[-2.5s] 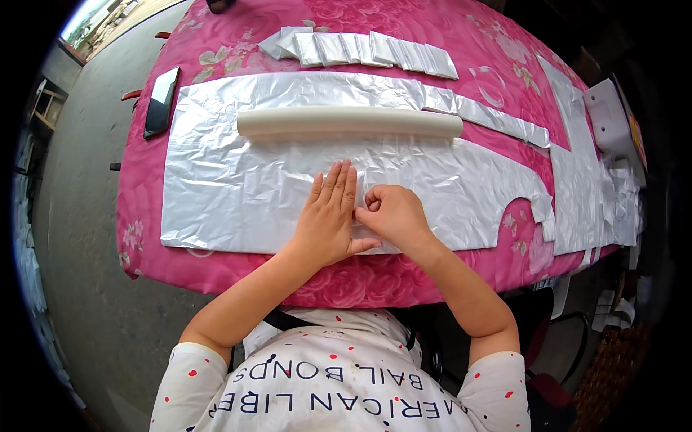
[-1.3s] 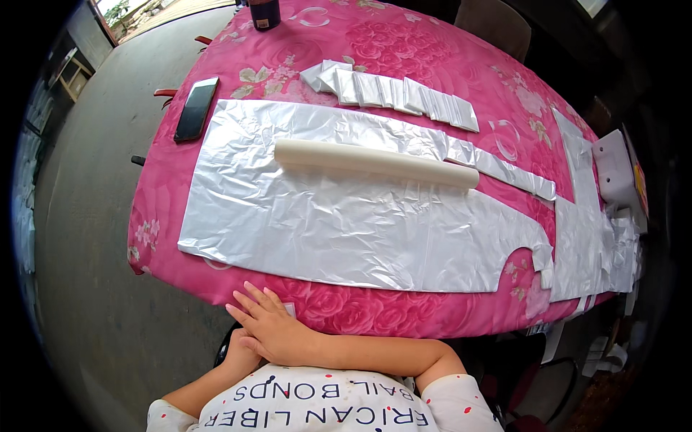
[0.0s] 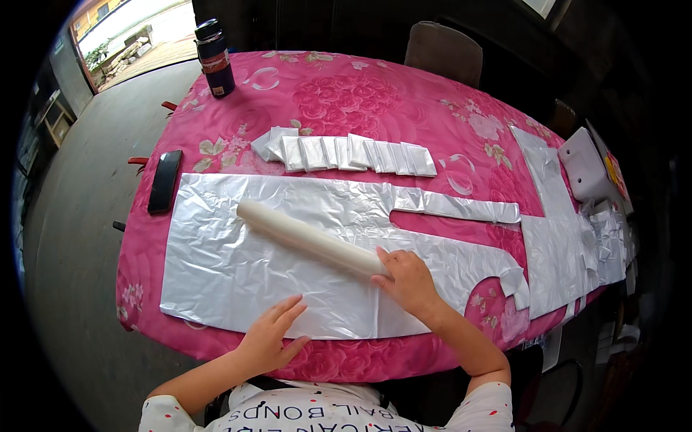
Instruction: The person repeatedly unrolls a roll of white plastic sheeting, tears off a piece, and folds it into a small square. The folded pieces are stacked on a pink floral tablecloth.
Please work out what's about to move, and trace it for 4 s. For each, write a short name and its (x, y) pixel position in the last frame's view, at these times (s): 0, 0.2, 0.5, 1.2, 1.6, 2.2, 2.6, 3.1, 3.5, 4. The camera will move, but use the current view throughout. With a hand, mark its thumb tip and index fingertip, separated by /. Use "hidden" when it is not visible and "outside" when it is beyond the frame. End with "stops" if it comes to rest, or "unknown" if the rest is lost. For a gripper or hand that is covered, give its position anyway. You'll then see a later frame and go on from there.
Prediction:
white plastic tube roller: (322, 246) (316, 282) (359, 284) (371, 293) (371, 293) (373, 293) (375, 299) (371, 294) (374, 291) (370, 297)
thin white plastic sheet: (308, 259) (308, 259) (308, 259) (308, 259) (346, 258) (351, 261) (342, 265) (279, 251) (276, 259) (282, 256)
left hand: (307, 341)/(306, 306) (337, 327)/(330, 280) (371, 340)/(374, 294) (380, 348)/(386, 305) (378, 347)/(385, 305) (380, 346)/(387, 304) (373, 312)/(372, 292) (187, 266)/(189, 261) (336, 293)/(349, 268) (353, 295)/(357, 260)
right hand: (374, 282)/(377, 254) (358, 327)/(354, 300) (452, 273)/(452, 254) (491, 266)/(497, 251) (502, 264)/(504, 257) (505, 267)/(508, 263) (363, 333)/(365, 299) (364, 377)/(391, 348) (363, 379)/(386, 357) (376, 296)/(381, 296)

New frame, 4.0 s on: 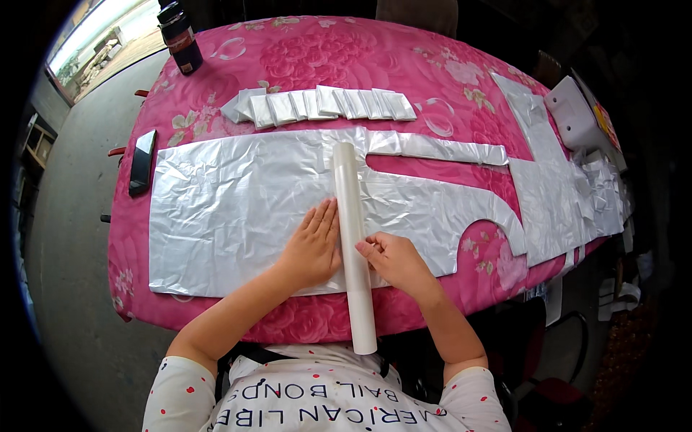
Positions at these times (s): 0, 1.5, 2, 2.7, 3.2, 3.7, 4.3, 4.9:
white plastic tube roller: (354, 247) (357, 247) (358, 239) (214, 248) (173, 234) (170, 229) (217, 209) (223, 217)
thin white plastic sheet: (256, 212) (242, 210) (253, 215) (213, 225) (182, 213) (172, 195) (216, 182) (219, 192)
left hand: (336, 247)/(336, 209) (335, 239)/(334, 200) (311, 131)/(324, 146) (166, 263)/(174, 252) (194, 315)/(164, 292) (185, 344)/(209, 307) (245, 330)/(250, 311) (238, 336)/(254, 314)
right hand: (358, 245)/(365, 246) (223, 290)/(198, 232) (376, 270)/(374, 233) (220, 303)/(194, 279) (158, 267)/(153, 244) (146, 245)/(159, 209) (205, 259)/(222, 242) (233, 285)/(238, 274)

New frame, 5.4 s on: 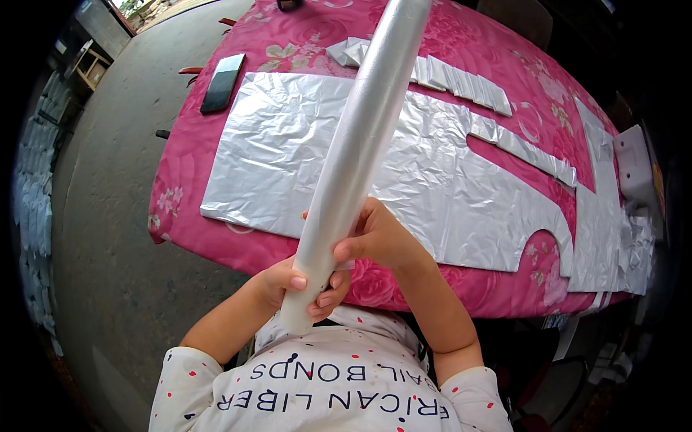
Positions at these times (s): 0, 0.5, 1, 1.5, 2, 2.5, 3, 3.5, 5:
white plastic tube roller: (351, 162) (354, 215) (328, 260) (326, 281) (352, 265) (394, 207) (398, 213) (442, 201) (409, 133)
thin white plastic sheet: (360, 140) (375, 189) (349, 238) (410, 220) (422, 193) (412, 181) (403, 182) (400, 195) (392, 222)
left hand: (297, 274)/(341, 273) (320, 261)/(327, 270) (299, 297)/(307, 305) (291, 316)/(294, 309) (314, 276)/(325, 245) (357, 285)/(378, 234) (380, 312)/(393, 258) (378, 295)/(402, 249) (364, 274)/(383, 268)
right hand: (330, 252)/(319, 224) (353, 266)/(356, 244) (413, 177)/(410, 184) (489, 168)/(485, 171) (494, 144)/(491, 148) (449, 123)/(447, 127) (411, 238)/(412, 203) (461, 230)/(464, 197) (417, 247)/(395, 224)

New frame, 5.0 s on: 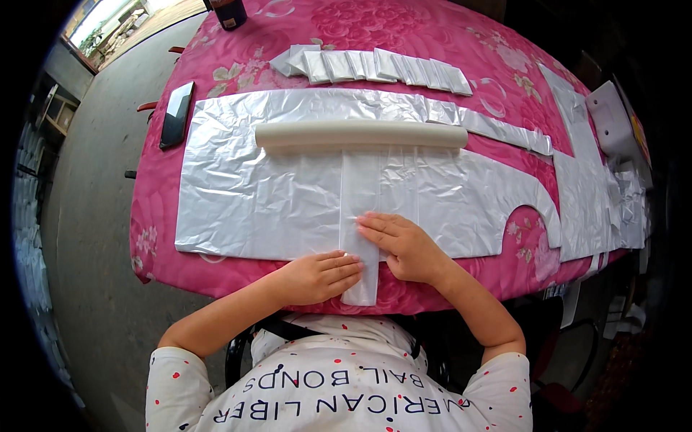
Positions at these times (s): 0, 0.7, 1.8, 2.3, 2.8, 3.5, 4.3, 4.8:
thin white plastic sheet: (360, 227) (363, 228) (363, 199) (363, 218) (357, 207) (356, 203) (354, 204) (334, 233)
left hand: (341, 284)/(359, 275) (340, 259)/(358, 224) (360, 233)/(357, 193) (354, 259)/(366, 236) (347, 239)/(344, 215) (365, 231)/(364, 193) (334, 259)/(322, 215) (273, 313)/(281, 312)
right hand: (390, 247)/(362, 229) (382, 242)/(369, 228) (373, 219)/(367, 188) (382, 229)/(370, 220) (377, 224)/(377, 220) (373, 206)/(378, 213) (360, 206)/(363, 183) (257, 310)/(246, 274)

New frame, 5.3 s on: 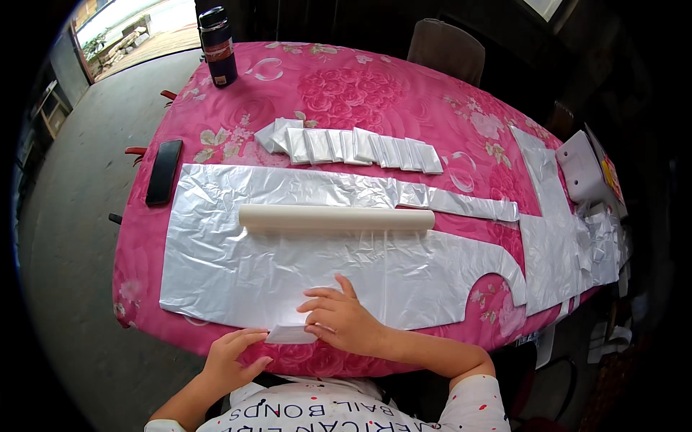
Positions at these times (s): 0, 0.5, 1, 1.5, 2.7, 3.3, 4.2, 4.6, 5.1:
thin white plastic sheet: (291, 334) (436, 166) hidden hidden hidden hidden hidden hidden hidden
bunch of folded white plastic squares: (351, 146) (351, 146) (341, 149) (327, 147) (343, 299) (336, 295) (336, 296) (335, 294) (338, 306)
left hand: (269, 359)/(266, 338) (230, 231)/(227, 206) (299, 135)/(271, 145) (324, 144)/(307, 139) (351, 337)/(321, 250) (304, 299)/(297, 269) (298, 288)/(299, 285) (315, 319)/(287, 238) (333, 357)/(313, 258)
right hand: (311, 327)/(316, 323) (441, 164)/(450, 167) (388, 149)/(408, 152) (340, 147)/(364, 149) (326, 316)/(346, 259) (329, 314)/(354, 255) (330, 314)/(350, 258) (329, 316)/(350, 258) (324, 323)/(354, 257)

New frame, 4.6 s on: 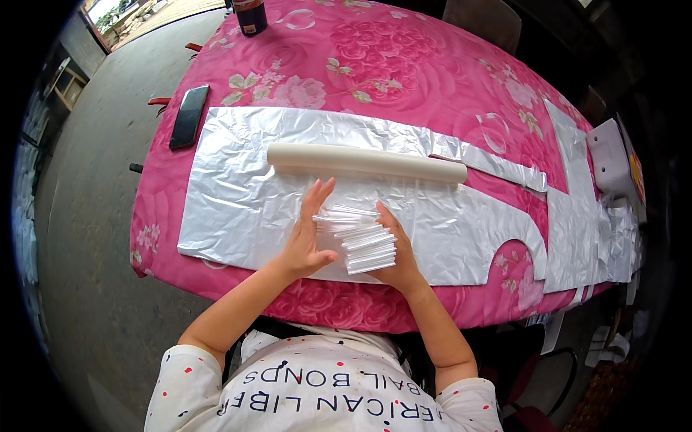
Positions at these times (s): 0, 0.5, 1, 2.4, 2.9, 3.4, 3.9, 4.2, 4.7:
bunch of folded white plastic squares: (362, 239) (366, 250) (362, 242) (361, 248) (379, 250) (383, 259) (392, 259) (392, 262) (272, 101)
left hand: (341, 262)/(317, 178) (353, 307)/(343, 199) (365, 278)/(342, 203) (356, 262)/(354, 226) (365, 294)/(359, 199) (379, 293)/(376, 222) (371, 275)/(391, 223) (374, 275)/(378, 246) (271, 109)/(278, 103)
right hand: (352, 264)/(380, 204) (348, 271)/(384, 202) (346, 265)/(382, 200) (366, 257)/(359, 212) (370, 268)/(398, 217) (372, 277)/(404, 218) (373, 278)/(404, 221) (375, 272)/(403, 221) (374, 267)/(391, 219)

